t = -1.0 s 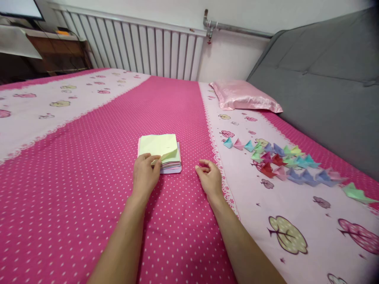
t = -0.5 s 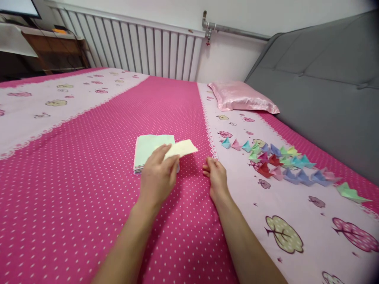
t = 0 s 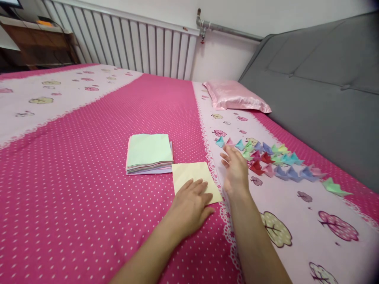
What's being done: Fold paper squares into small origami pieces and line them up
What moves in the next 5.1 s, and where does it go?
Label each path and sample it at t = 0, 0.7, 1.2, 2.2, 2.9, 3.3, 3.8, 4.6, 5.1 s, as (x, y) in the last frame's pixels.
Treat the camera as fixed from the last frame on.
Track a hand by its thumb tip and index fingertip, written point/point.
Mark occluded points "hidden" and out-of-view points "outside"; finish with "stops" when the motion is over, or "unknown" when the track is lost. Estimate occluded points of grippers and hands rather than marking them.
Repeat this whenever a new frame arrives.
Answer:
pale yellow paper square: (195, 181) (200, 185) (198, 185) (185, 180) (191, 178) (189, 179) (188, 179) (193, 178) (192, 179)
stack of pastel paper squares: (150, 153) (150, 153) (147, 151) (125, 152) stops
left hand: (214, 206)/(211, 200) (162, 166)/(165, 169) (145, 158)/(142, 150) (176, 169)/(180, 165) (183, 184)/(186, 166) (186, 186)/(179, 165) (190, 185)/(177, 165) (197, 189)/(192, 166) (194, 187)/(186, 168)
right hand: (228, 148)/(225, 146) (208, 169)/(211, 160) (206, 168)/(208, 161) (188, 161)/(188, 146) (175, 172)/(180, 159) (179, 170)/(187, 158) (188, 166)/(198, 157) (211, 154)/(209, 152) (210, 154)/(210, 153)

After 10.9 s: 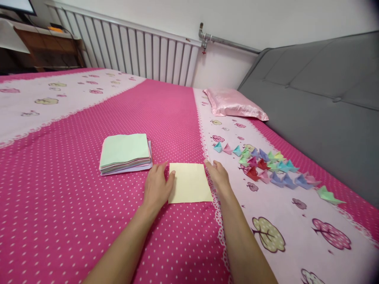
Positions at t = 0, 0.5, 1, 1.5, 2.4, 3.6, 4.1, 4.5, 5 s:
pale yellow paper square: (189, 182) (189, 182) (187, 171) (182, 177) (180, 178) (181, 172) (183, 171) (183, 173) (180, 167)
left hand: (172, 171)/(168, 163) (171, 173)/(171, 165) (170, 162)/(172, 161) (179, 172)/(181, 169) (173, 167)/(177, 167) (171, 168)/(171, 166) (168, 164)/(166, 167) (172, 165)/(170, 161) (171, 165)/(174, 165)
right hand: (207, 160)/(214, 160) (197, 170)/(199, 164) (201, 165)/(200, 155) (195, 164)/(193, 157) (190, 179)/(188, 166) (194, 168)/(194, 165) (197, 163)/(197, 163) (199, 161)/(199, 162) (196, 166)/(195, 160)

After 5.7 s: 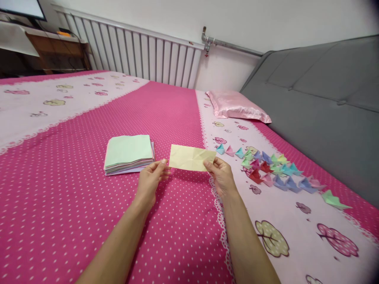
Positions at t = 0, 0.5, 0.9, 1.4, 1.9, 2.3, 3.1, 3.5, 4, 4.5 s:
pale yellow paper square: (191, 159) (176, 169) (171, 163) (170, 160) (173, 160) (174, 160) (180, 165) (178, 162) (179, 161) (184, 168)
left hand: (168, 160)/(169, 162) (167, 159)/(179, 158) (172, 165)/(174, 155) (174, 166)/(180, 160) (177, 166)/(185, 166) (182, 172)/(185, 166) (184, 174)/(185, 176) (180, 170)/(180, 174) (180, 170)/(178, 169) (182, 171)/(180, 171)
right hand: (205, 161)/(205, 157) (190, 173)/(184, 171) (188, 176)/(182, 170) (186, 173)/(183, 169) (189, 169)/(193, 168) (188, 169)/(192, 163) (185, 175)/(187, 175) (183, 183)/(184, 173) (183, 178)/(184, 170) (189, 170)/(198, 150)

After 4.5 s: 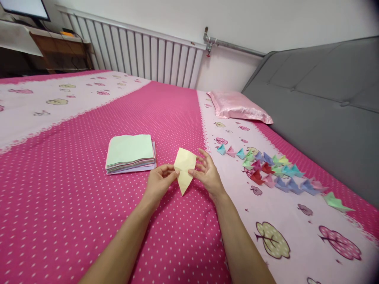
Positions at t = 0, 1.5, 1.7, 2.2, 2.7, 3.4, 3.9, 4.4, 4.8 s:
pale yellow paper square: (185, 168) (181, 178) (181, 178) (180, 185) (179, 178) (181, 185) (175, 175) (173, 170) (180, 169)
left hand: (183, 171)/(181, 171) (183, 171)/(178, 171) (182, 171)/(176, 173) (182, 172)/(182, 175) (177, 166)/(176, 168) (184, 172)/(183, 174) (172, 164)/(171, 165) (166, 161)/(166, 162) (172, 164)/(170, 161)
right hand: (190, 170)/(199, 150) (184, 180)/(183, 174) (183, 181)/(184, 181) (183, 185)/(187, 188) (188, 173)/(182, 179) (185, 175)/(183, 175) (192, 169)/(191, 171) (178, 178)/(180, 164) (179, 171)/(185, 161)

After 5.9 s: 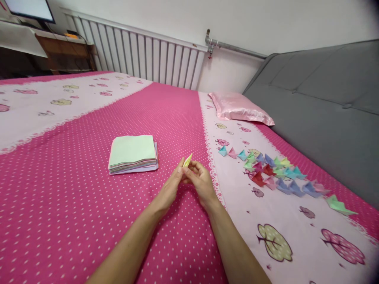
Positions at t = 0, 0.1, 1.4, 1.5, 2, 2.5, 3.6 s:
pale yellow paper square: (187, 163) (187, 163) (186, 172) (188, 171) (189, 173) (192, 171) (178, 173)
left hand: (183, 168)/(186, 158) (182, 168)/(185, 158) (178, 166)/(186, 160) (180, 168)/(186, 160) (191, 177)/(186, 159) (190, 183)/(189, 162) (176, 174)/(181, 160)
right hand: (185, 168)/(185, 164) (185, 168)/(185, 163) (185, 169)/(185, 165) (185, 172)/(185, 165) (185, 176)/(185, 167) (185, 172)/(185, 164) (183, 176)/(176, 160)

